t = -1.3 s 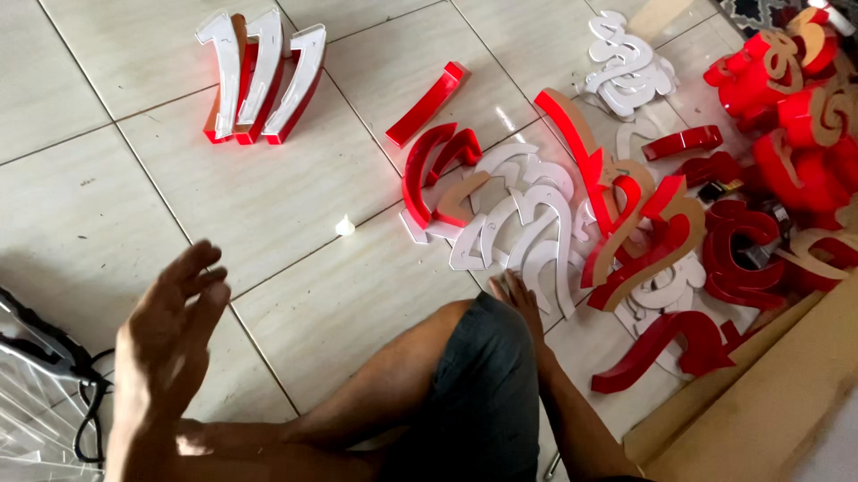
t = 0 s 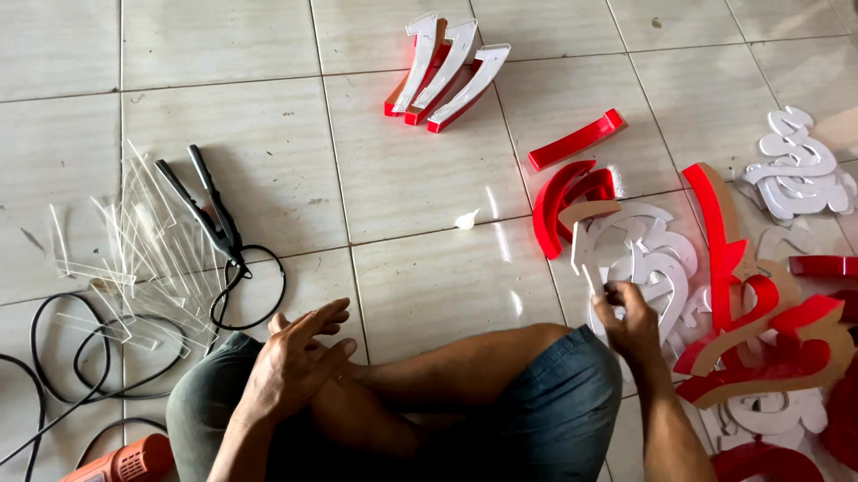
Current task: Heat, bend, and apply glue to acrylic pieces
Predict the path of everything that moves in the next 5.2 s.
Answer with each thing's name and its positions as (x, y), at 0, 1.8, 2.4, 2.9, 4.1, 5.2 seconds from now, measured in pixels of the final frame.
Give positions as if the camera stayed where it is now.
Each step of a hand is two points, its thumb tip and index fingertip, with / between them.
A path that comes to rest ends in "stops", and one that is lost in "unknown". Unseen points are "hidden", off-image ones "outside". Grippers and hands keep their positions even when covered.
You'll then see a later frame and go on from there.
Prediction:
red curved acrylic letter shell: (576, 141) (506, 126) (338, 167) (353, 174) (349, 270) (348, 267)
flat white curved letter piece: (590, 281) (443, 266) stops
left hand: (351, 348)/(345, 304) (376, 258)/(334, 196) (294, 222)/(349, 225) (272, 209)/(317, 238) (216, 213)/(215, 191) outside/(173, 471)
right hand: (593, 299)/(600, 288) (524, 115)/(528, 109) (383, 276)/(376, 251) (396, 220)/(393, 184) (392, 301)/(393, 278) (375, 339)/(363, 298)

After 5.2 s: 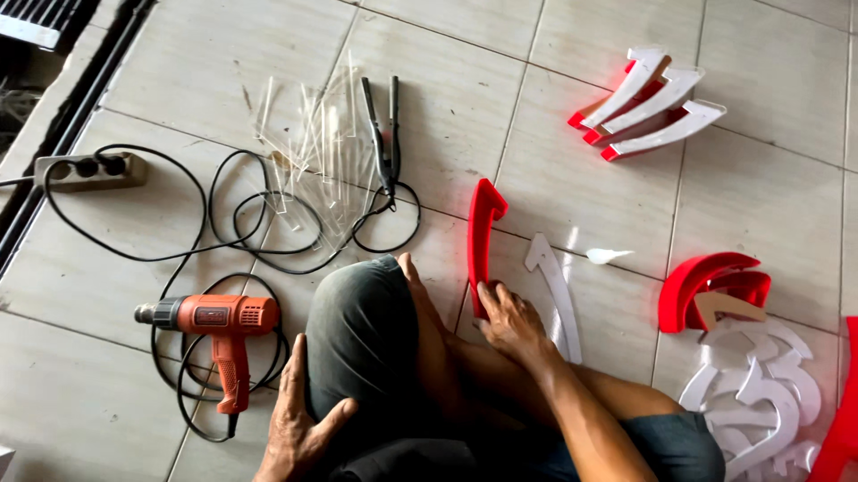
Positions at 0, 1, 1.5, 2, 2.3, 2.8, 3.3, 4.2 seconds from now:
red curved acrylic letter shell: (480, 245) (475, 251) (479, 248) (490, 245) (492, 244) (483, 251) (459, 263) (463, 272)
clear acrylic strip: hidden hidden hidden (272, 189) (269, 204) (354, 196) (447, 207) hidden
right hand: (477, 319)/(483, 278) (471, 326)/(474, 273) (473, 318)/(476, 272) (479, 310)/(488, 268) (480, 313)/(487, 273) (484, 323)/(486, 290) (479, 320)/(481, 303) (541, 214)/(538, 208)

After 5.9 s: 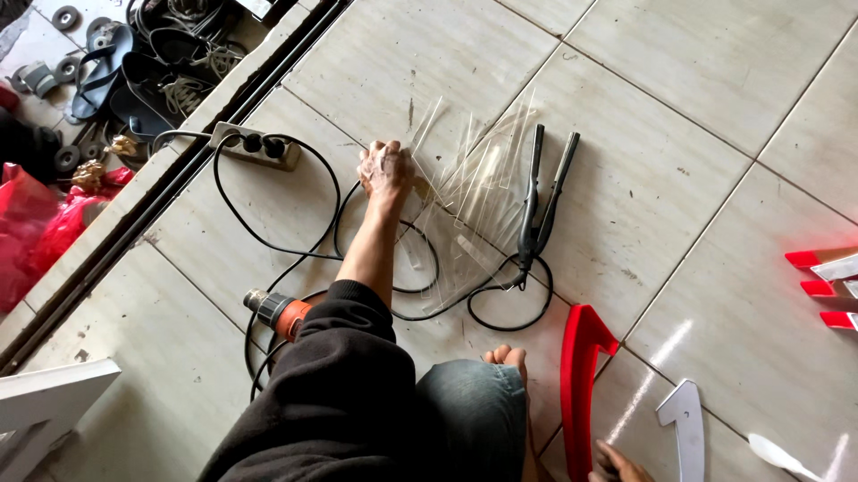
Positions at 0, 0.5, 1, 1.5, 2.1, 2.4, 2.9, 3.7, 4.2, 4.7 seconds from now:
flat white curved letter piece: (689, 435) (689, 435) (689, 435) (689, 435) (689, 435) (700, 452) (711, 465) outside stops
orange heat gun: (288, 317) (288, 317) (288, 317) (288, 317) (288, 317) (316, 326) (324, 325) (769, 362) (763, 357) (772, 350)
clear acrylic strip: hidden (429, 181) (705, 329) (687, 326) (691, 347) (691, 347) (691, 347) hidden hidden hidden
short clear acrylic strip: (425, 127) (407, 141) (411, 150) stops
left hand: (405, 153)/(398, 149) (433, 182)/(434, 176) (781, 363)/(737, 312) (729, 330)/(735, 304) (357, 360)/(314, 314) (332, 405)/(288, 373) (332, 403)/(304, 371) (739, 428)/(702, 369) (734, 410)/(695, 361) (742, 408)/(701, 367)

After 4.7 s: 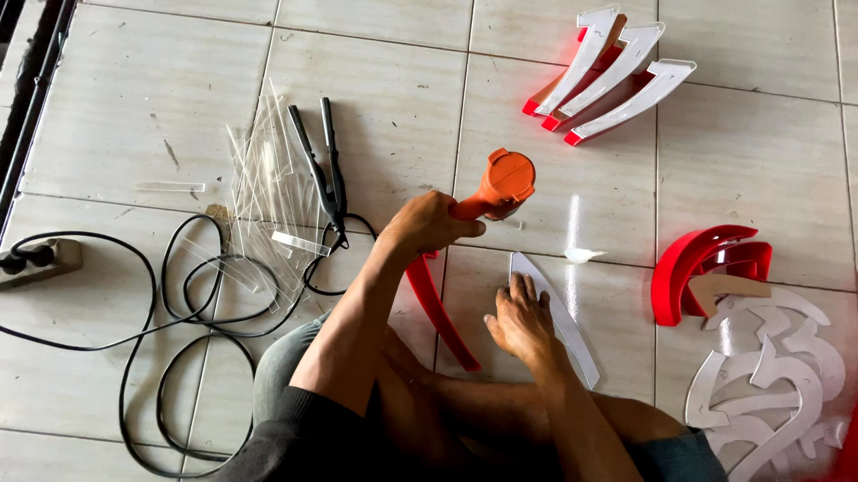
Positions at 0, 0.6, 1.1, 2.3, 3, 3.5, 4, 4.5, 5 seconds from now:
right hand: (487, 318)/(503, 293) (488, 318)/(503, 292) (486, 318)/(503, 291) (487, 317)/(502, 291) (486, 317)/(502, 291) (486, 317)/(503, 291) (486, 318)/(502, 292) (492, 318)/(512, 310) (477, 322)/(484, 307)

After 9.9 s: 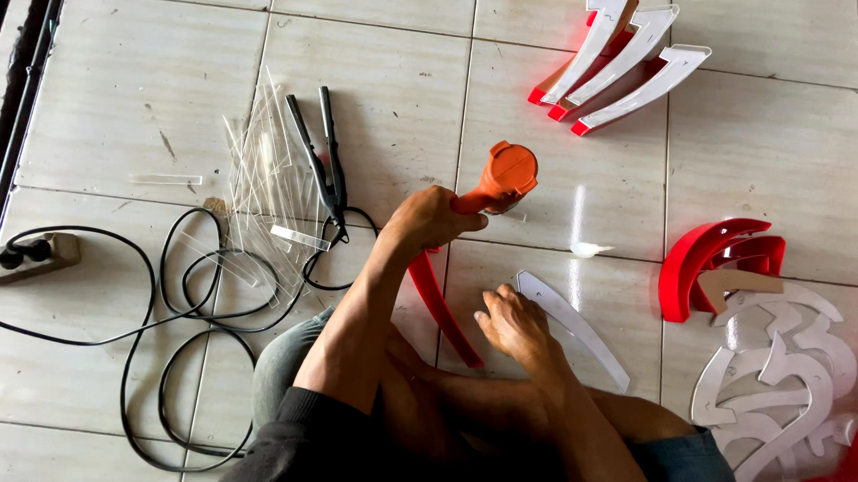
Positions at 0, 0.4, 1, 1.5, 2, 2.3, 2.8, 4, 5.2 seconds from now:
red curved acrylic letter shell: (437, 304) (437, 304) (437, 304) (437, 304) (437, 304) (437, 304) (437, 304) (441, 278) (448, 303)
orange heat gun: (504, 178) (504, 179) (504, 181) (506, 180) (504, 181) (506, 185) (505, 222) (126, 403) (107, 426)
clear acrylic strip: hidden hidden hidden hidden hidden hidden hidden (473, 210) (471, 239)
left hand: (485, 234)/(462, 227) (484, 234)/(461, 224) (483, 233)/(462, 223) (486, 232)/(463, 228) (487, 206)/(460, 232) (485, 213)/(469, 225) (483, 253)/(470, 237) (179, 428)/(120, 431) (430, 243)/(426, 251)
right hand: (480, 317)/(488, 301) (479, 316)/(488, 300) (480, 317)/(487, 300) (479, 316)/(488, 301) (479, 316)/(487, 300) (480, 316)/(487, 300) (482, 315)/(489, 295) (442, 321)/(464, 294) (496, 232)/(496, 228)

